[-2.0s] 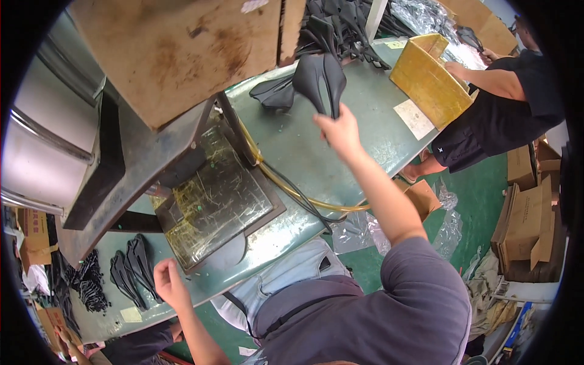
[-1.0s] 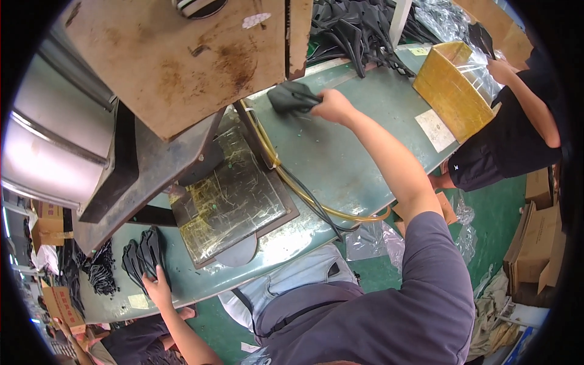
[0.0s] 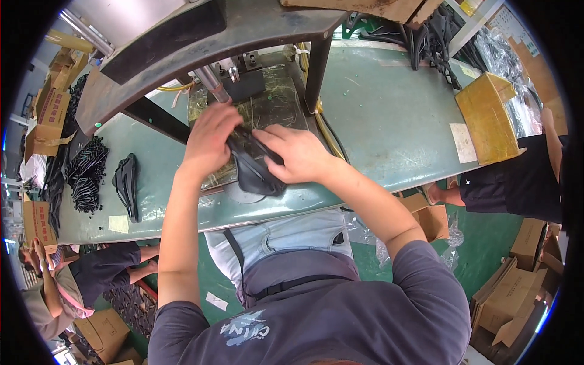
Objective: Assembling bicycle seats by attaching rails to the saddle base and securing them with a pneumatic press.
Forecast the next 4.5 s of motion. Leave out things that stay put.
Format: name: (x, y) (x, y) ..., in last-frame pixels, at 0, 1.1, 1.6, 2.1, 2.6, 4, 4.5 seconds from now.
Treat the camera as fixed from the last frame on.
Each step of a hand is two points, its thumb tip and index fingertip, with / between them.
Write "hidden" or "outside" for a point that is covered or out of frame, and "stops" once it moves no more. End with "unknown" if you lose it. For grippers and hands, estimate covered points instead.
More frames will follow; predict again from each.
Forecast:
black bicycle saddle: (255, 166) (245, 115) (292, 167) (374, 46) hidden hidden hidden
black bicycle saddle: (126, 184) (126, 184) (126, 184) (128, 178) (133, 191) (261, 255) (261, 250)
left hand: (226, 136)/(233, 120) (237, 113)/(227, 112) (254, 146)/(257, 146) (135, 192)/(115, 199) (159, 203)/(148, 192) (247, 240)/(259, 224) (246, 227)/(258, 214)
right hand: (266, 163)/(253, 136) (245, 115)/(268, 89) (296, 139)/(301, 107) (367, 68)/(377, 68) (336, 114)/(336, 99) (270, 253)/(264, 232) (270, 244)/(261, 221)

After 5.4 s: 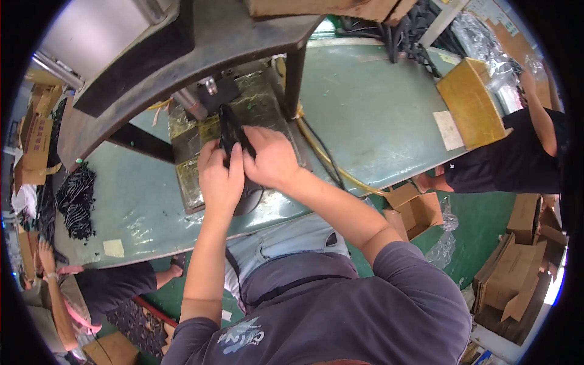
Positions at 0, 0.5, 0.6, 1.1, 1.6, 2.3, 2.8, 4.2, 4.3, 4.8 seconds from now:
black bicycle saddle: (236, 144) (219, 116) (218, 115) (219, 133) (342, 119) hidden hidden hidden hidden hidden
black bicycle saddle: hidden (121, 210) (121, 210) (121, 210) (121, 210) (117, 209) (255, 244) (220, 122) stops
left hand: (235, 149)/(227, 157) (212, 127)/(210, 131) (211, 125)/(209, 128) (214, 134)/(204, 132) (149, 193)/(143, 188) (128, 221)/(135, 225) (220, 219)/(220, 205) (213, 129)/(210, 138) (212, 128)/(209, 136) (213, 127)/(202, 127)
right hand: (244, 151)/(246, 129) (225, 130)/(229, 109) (222, 127)/(230, 102) (227, 128)/(240, 98) (304, 134)/(323, 106) (321, 98)/(327, 83) (250, 234)/(231, 203) (229, 137)/(228, 110) (229, 136)/(227, 109) (219, 124)/(236, 94)

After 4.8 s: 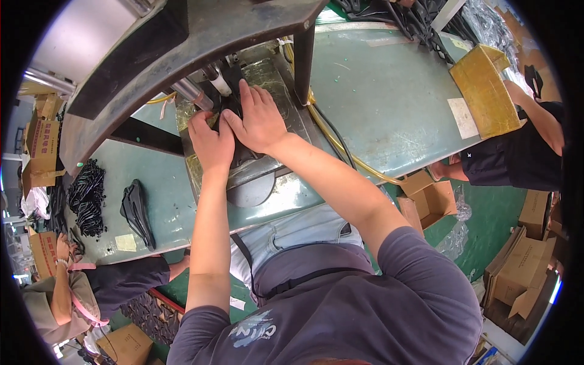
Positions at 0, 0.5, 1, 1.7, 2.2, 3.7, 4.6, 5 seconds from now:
black bicycle saddle: (230, 114) (264, 175) (347, 34) hidden hidden hidden hidden hidden
black bicycle saddle: (137, 211) (137, 211) (137, 205) (218, 203) (271, 262) (228, 111) (240, 156) (366, 73)
left hand: (222, 117)/(210, 118) (246, 161)/(250, 152) (146, 221)/(123, 230) (193, 210)/(180, 193) (248, 237)/(258, 221) (224, 119)/(221, 126) (220, 147)/(219, 148) (148, 205)/(138, 203)
right hand: (228, 114)/(244, 82) (280, 143)/(271, 113) (344, 59)/(367, 44) (270, 152)/(262, 128) (276, 255)/(262, 227) (238, 122)/(239, 101) (270, 135)/(255, 104) (335, 112)/(347, 93)

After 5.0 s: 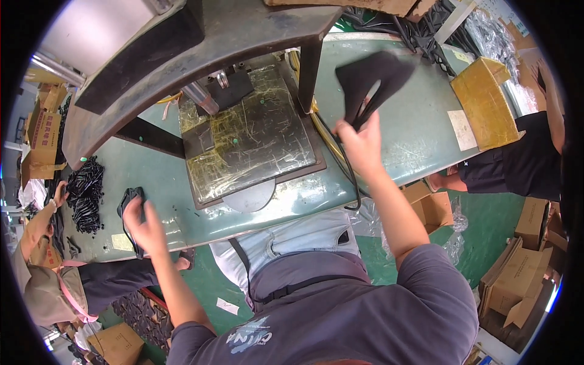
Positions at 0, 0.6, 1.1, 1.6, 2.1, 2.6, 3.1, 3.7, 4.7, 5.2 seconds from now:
black bicycle saddle: (130, 210) (131, 215) (255, 202) (243, 128) (234, 107) (236, 136) (366, 101) hidden hidden hidden
black bicycle saddle: hidden hidden hidden hidden hidden hidden (130, 205) (129, 200) (252, 165) (236, 113)
left hand: (146, 204)/(137, 201) (143, 228)/(131, 229) (220, 185)/(237, 159) (240, 128)/(233, 139) (225, 114)/(220, 117) (223, 135)/(217, 129) (220, 174)/(220, 167) (142, 213)/(128, 227) (217, 140)/(213, 132) (227, 122)/(224, 129)
right hand: (339, 120)/(352, 102) (330, 90)/(341, 71) (263, 189)/(243, 164) (249, 134)/(249, 108) (236, 117)/(244, 91) (245, 124)/(252, 96) (331, 126)/(346, 106) (320, 47)/(331, 32) (260, 158)/(253, 136) (240, 125)/(244, 106)

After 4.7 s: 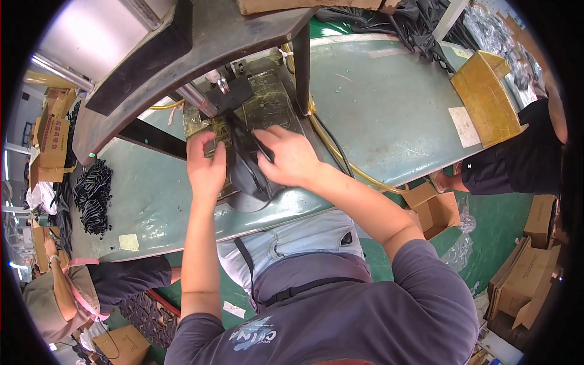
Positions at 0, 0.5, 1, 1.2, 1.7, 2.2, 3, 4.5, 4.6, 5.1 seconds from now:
black bicycle saddle: (247, 162) (233, 116) (234, 117) (236, 125) (304, 145) (330, 24) stops
black bicycle saddle: hidden hidden hidden (105, 224) (105, 224) (143, 193) (248, 204) (234, 126) (231, 128) (344, 111)
left hand: (219, 143)/(215, 135) (229, 126)/(227, 133) (229, 123)/(219, 124) (232, 129)/(225, 132) (226, 165)/(236, 159) (157, 210)/(137, 217) (220, 178)/(222, 164) (232, 129)/(220, 127) (229, 133)/(220, 131) (231, 170)/(237, 164)
right hand: (260, 159)/(253, 138) (241, 129)/(244, 110) (235, 124)/(253, 94) (238, 125)/(252, 96) (298, 139)/(310, 109) (323, 49)/(337, 37) (264, 196)/(243, 170) (236, 126)/(254, 97) (240, 126)/(249, 100) (313, 136)/(332, 108)

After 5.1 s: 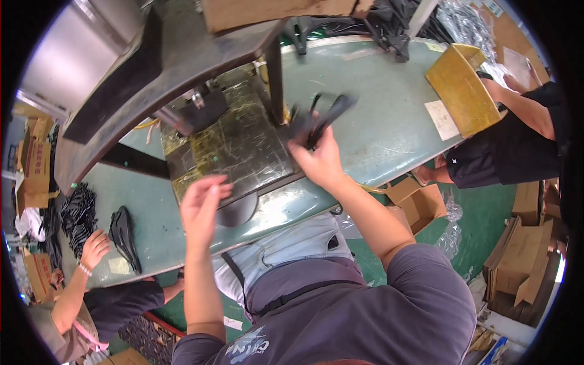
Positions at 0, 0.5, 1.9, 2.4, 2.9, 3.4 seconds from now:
black bicycle saddle: (124, 236) (123, 230) (260, 275) (264, 276) (264, 271) (235, 182)
left hand: (212, 187)/(218, 179) (130, 247)/(115, 257) (226, 255)/(229, 240) (232, 247)/(230, 243) (233, 238)/(233, 233) (225, 164)/(221, 168)
right hand: (291, 145)/(309, 115) (330, 48)/(343, 36) (265, 265)/(247, 250) (276, 264)/(256, 248) (277, 259)/(258, 242) (244, 165)/(240, 136)

